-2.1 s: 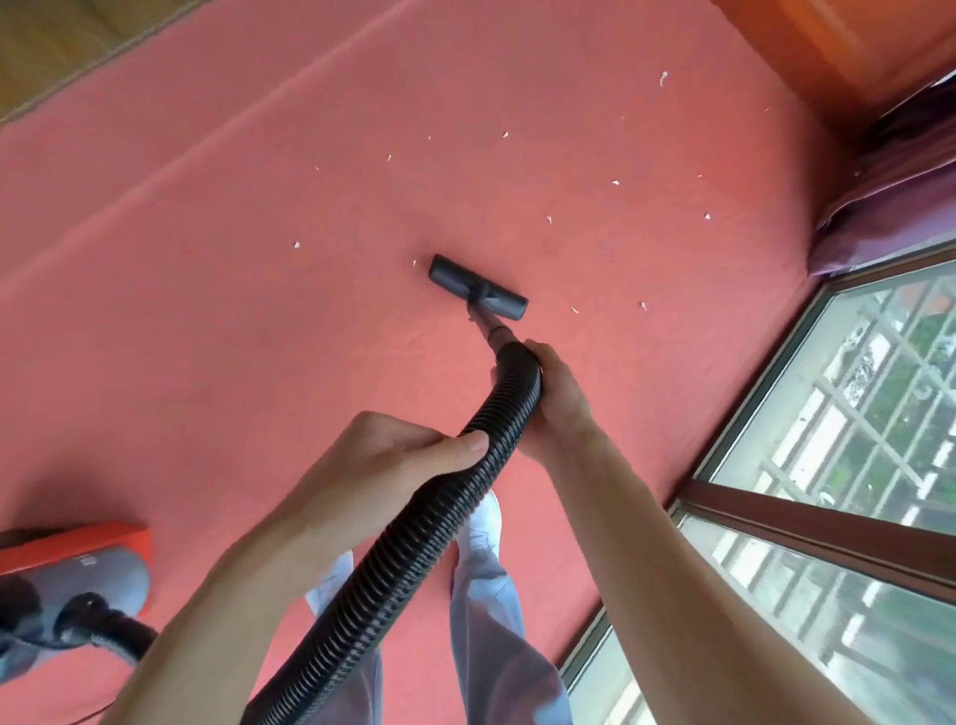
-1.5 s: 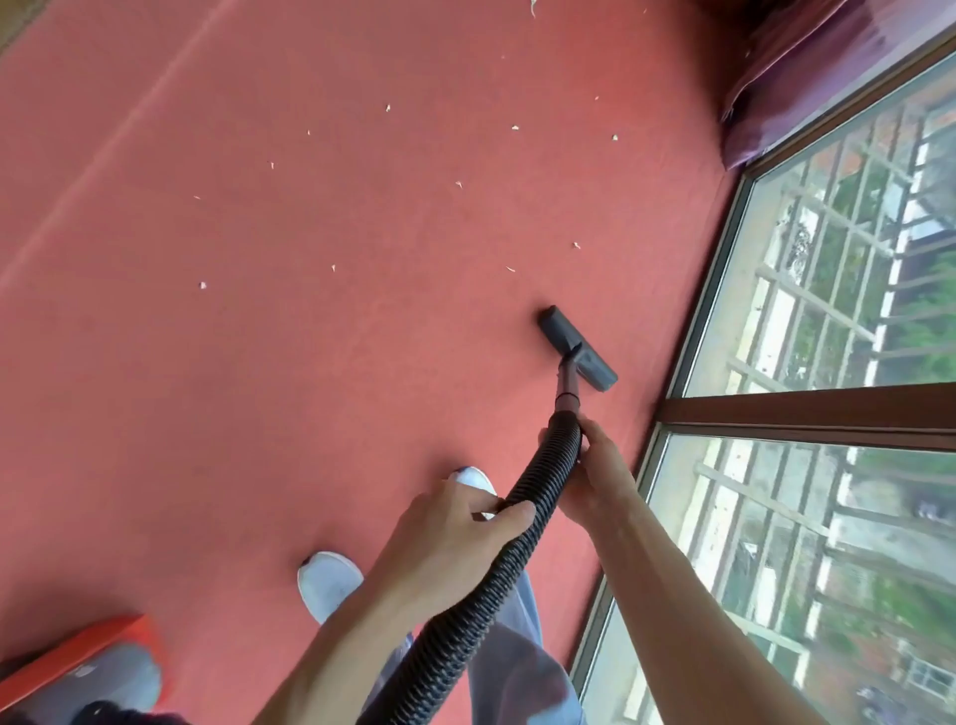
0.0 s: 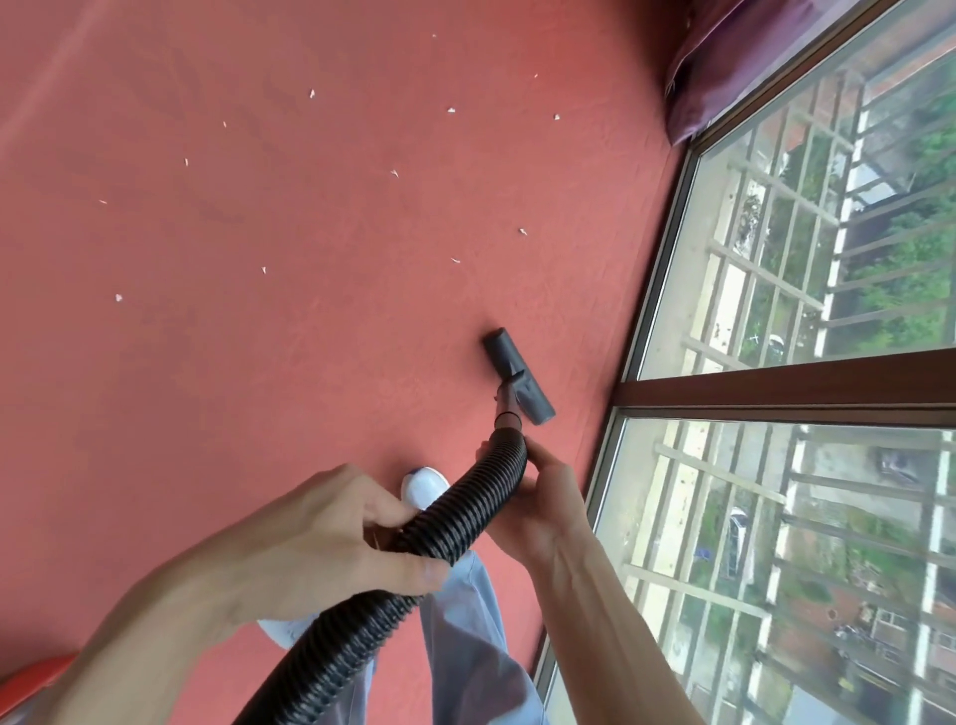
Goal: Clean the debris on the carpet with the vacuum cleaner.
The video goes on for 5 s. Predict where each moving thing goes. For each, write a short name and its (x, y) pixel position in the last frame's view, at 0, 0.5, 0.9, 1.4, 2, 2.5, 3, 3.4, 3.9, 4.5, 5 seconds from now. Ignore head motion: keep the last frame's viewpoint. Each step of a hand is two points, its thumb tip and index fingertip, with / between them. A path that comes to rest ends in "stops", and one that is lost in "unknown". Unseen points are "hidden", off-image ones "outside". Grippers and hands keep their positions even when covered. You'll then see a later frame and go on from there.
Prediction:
vacuum cleaner with black hose and floor nozzle: (503, 456) (471, 476) (482, 486) (810, 651) hidden (628, 618) (516, 550) (506, 554) (537, 527) (543, 579) (590, 611)
left hand: (461, 572)/(438, 574) (426, 603)/(372, 623) (429, 605)/(393, 641) unknown
right hand: (499, 436)/(491, 444) (473, 446)/(455, 455) (499, 443)/(483, 452) (669, 389)/(632, 390) outside (575, 508)/(579, 538) (508, 489)/(503, 516) (494, 504)/(492, 519) (521, 484)/(515, 495) (516, 520)/(505, 536) (556, 546)/(542, 558)

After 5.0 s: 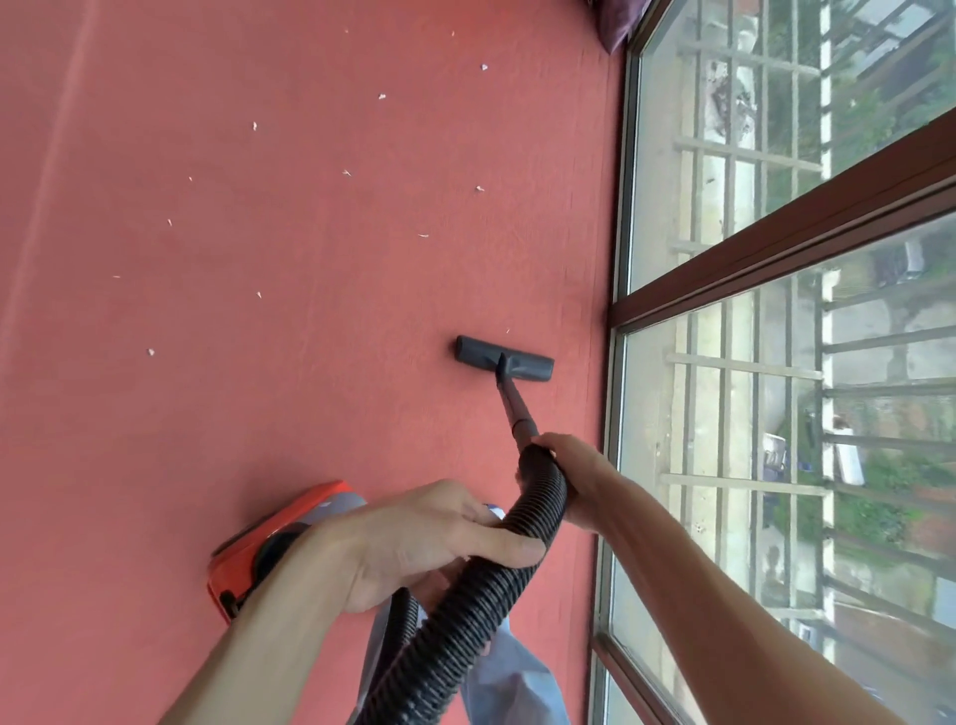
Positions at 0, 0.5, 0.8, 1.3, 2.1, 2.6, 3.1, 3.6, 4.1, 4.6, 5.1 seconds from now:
vacuum cleaner with black hose and floor nozzle: (541, 478) (522, 414) (476, 329) (339, 201) (399, 137) (444, 82) (331, 173) (199, 301) (300, 323) (211, 260) (206, 273)
left hand: (546, 558)/(523, 575) (538, 459)/(499, 496) (476, 350)/(456, 396) (278, 177)/(283, 234) (352, 96)/(346, 161) (435, 56)/(432, 88) (303, 155)/(321, 211) (148, 311)/(217, 362) (288, 346)/(325, 378) (177, 275)/(240, 309) (166, 278)/(230, 320)
right hand: (530, 446)/(523, 460) (512, 389)/(510, 404) (467, 307)/(476, 329) (364, 213)/(365, 224) (419, 159)/(419, 176) (455, 107)/(457, 125) (339, 189)/(359, 206) (212, 310)/(229, 317) (295, 325)/(315, 337) (195, 262)/(223, 271) (193, 274)/(226, 286)

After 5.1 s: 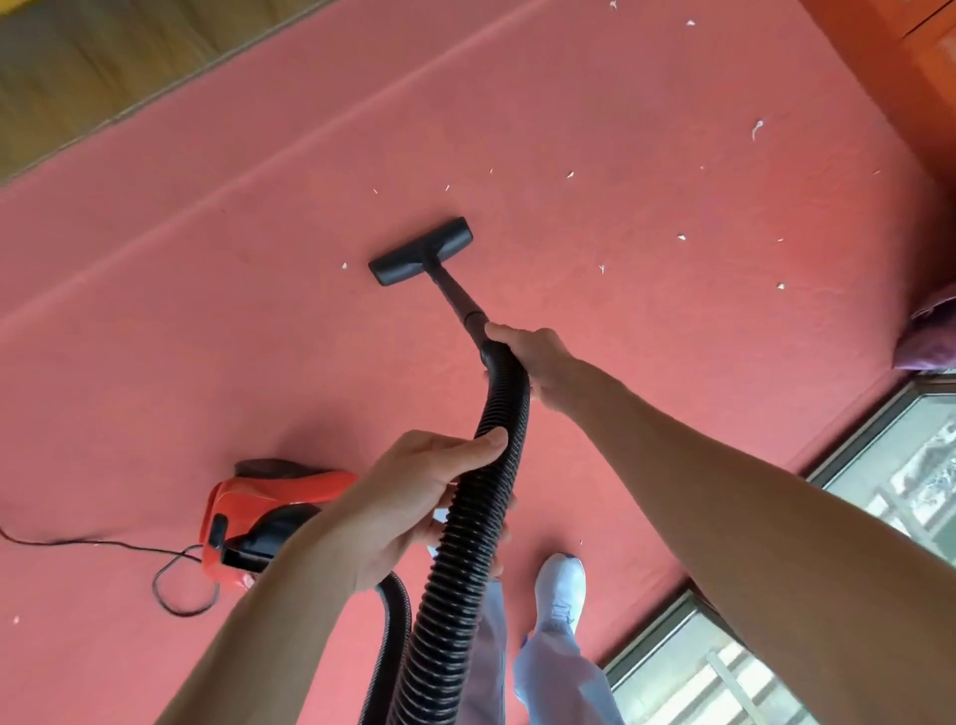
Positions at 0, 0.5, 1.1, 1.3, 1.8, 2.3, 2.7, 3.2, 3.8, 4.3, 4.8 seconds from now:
vacuum cleaner with black hose and floor nozzle: (506, 378) (634, 505) (641, 686) outside outside outside outside outside hidden outside (470, 214)
left hand: (518, 438)/(514, 486) (605, 563)/(585, 598) outside outside outside outside outside unknown
right hand: (477, 333)/(485, 354) (615, 453)/(596, 481) (639, 604)/(627, 623) outside outside outside outside outside (418, 118)/(473, 230) (555, 4)/(575, 105) (396, 175)/(442, 213)

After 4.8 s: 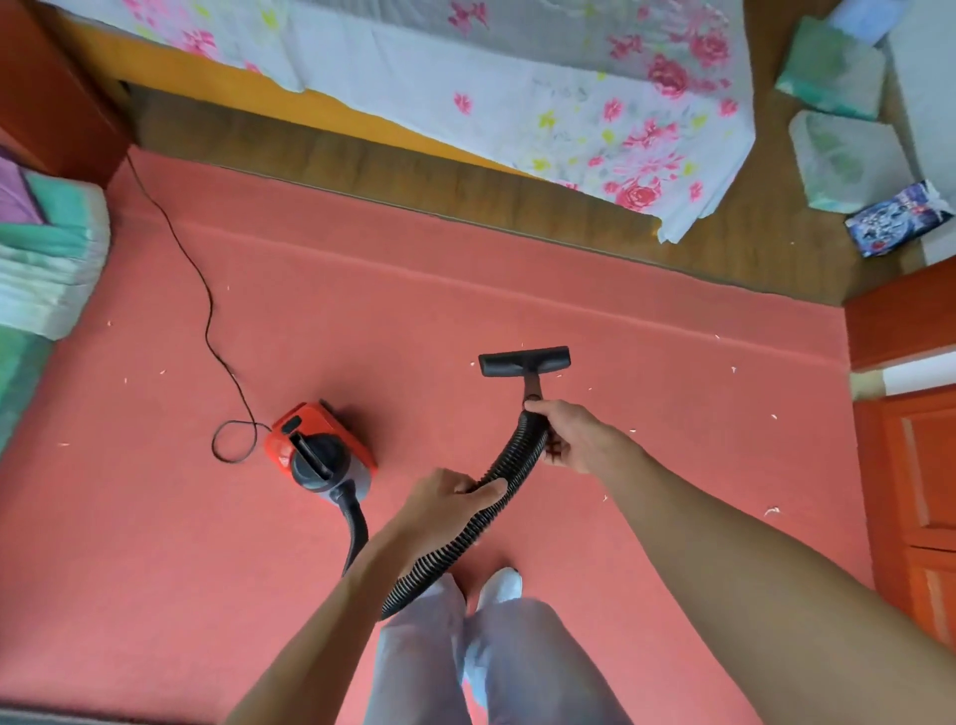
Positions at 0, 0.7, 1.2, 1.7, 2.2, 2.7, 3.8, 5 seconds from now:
vacuum cleaner with black hose and floor nozzle: (529, 435) (483, 438) (490, 392) (520, 411) (546, 361) (536, 369) (554, 360) (584, 414)
left hand: (504, 480)/(484, 518) (479, 456)/(459, 485) (488, 418)/(487, 433) (510, 434)/(498, 453) (529, 382)/(526, 390) (540, 383)/(530, 398) (548, 368)/(540, 377) (563, 418)/(557, 429)
right hand: (525, 409)/(528, 422) (478, 426)/(480, 436) (482, 372)/(481, 384) (519, 399)/(512, 409) (547, 353)/(538, 361) (534, 364)/(529, 375) (551, 354)/(545, 359) (589, 413)/(580, 418)

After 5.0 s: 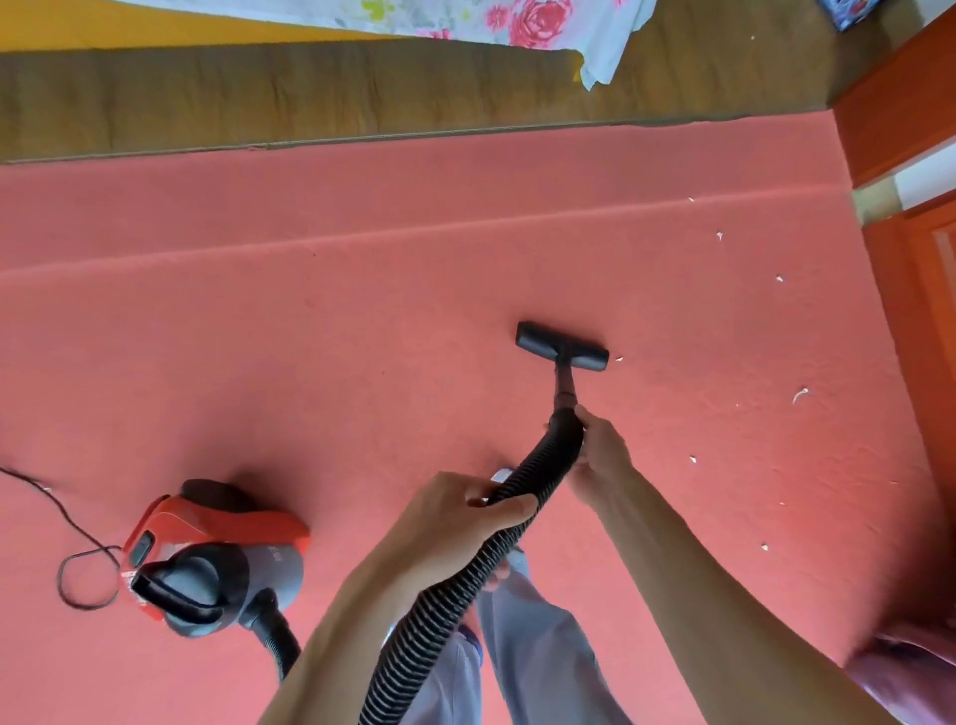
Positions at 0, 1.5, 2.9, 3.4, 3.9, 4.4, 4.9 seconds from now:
vacuum cleaner with black hose and floor nozzle: (562, 439) (777, 285) (658, 361) (693, 381) (652, 365) (655, 366) (700, 421)
left hand: (527, 503)/(522, 519) (771, 290)/(708, 345) (675, 356)/(633, 386) (722, 372)/(686, 383) (674, 371)/(637, 396) (680, 380)/(649, 405) (718, 410)/(668, 430)
right hand: (566, 412)/(555, 421) (752, 272)/(725, 301) (660, 361)/(635, 367) (678, 385)/(656, 391) (656, 357)/(634, 371) (656, 358)/(636, 368) (686, 418)/(659, 416)

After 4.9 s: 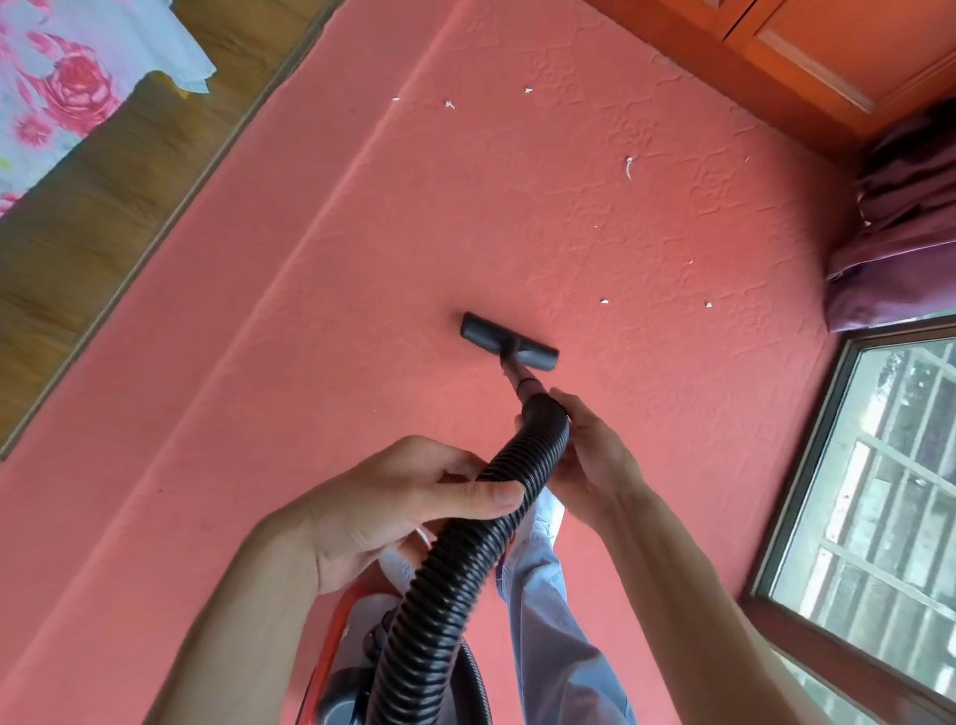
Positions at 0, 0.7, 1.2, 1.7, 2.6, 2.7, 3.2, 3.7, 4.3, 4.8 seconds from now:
vacuum cleaner with black hose and floor nozzle: (544, 426) (566, 429) (611, 429) (639, 412) (701, 322) (732, 314) (779, 325) (795, 307) (733, 264) (731, 268)
left hand: (524, 498)/(514, 517) (564, 488)/(536, 520) (626, 481)/(601, 511) (656, 451)/(639, 485) (703, 338)/(695, 355) (741, 329)/(725, 341) (814, 328)/(805, 342) (837, 329)/(792, 358) (758, 277)/(742, 304) (763, 289)/(737, 319)
right hand: (541, 394)/(522, 410) (566, 396)/(542, 410) (609, 391)/(586, 408) (628, 388)/(612, 401) (690, 312)/(676, 321) (717, 306)/(702, 313) (764, 316)/(733, 326) (774, 306)/(746, 313) (728, 255)/(711, 276) (726, 264)/(703, 284)

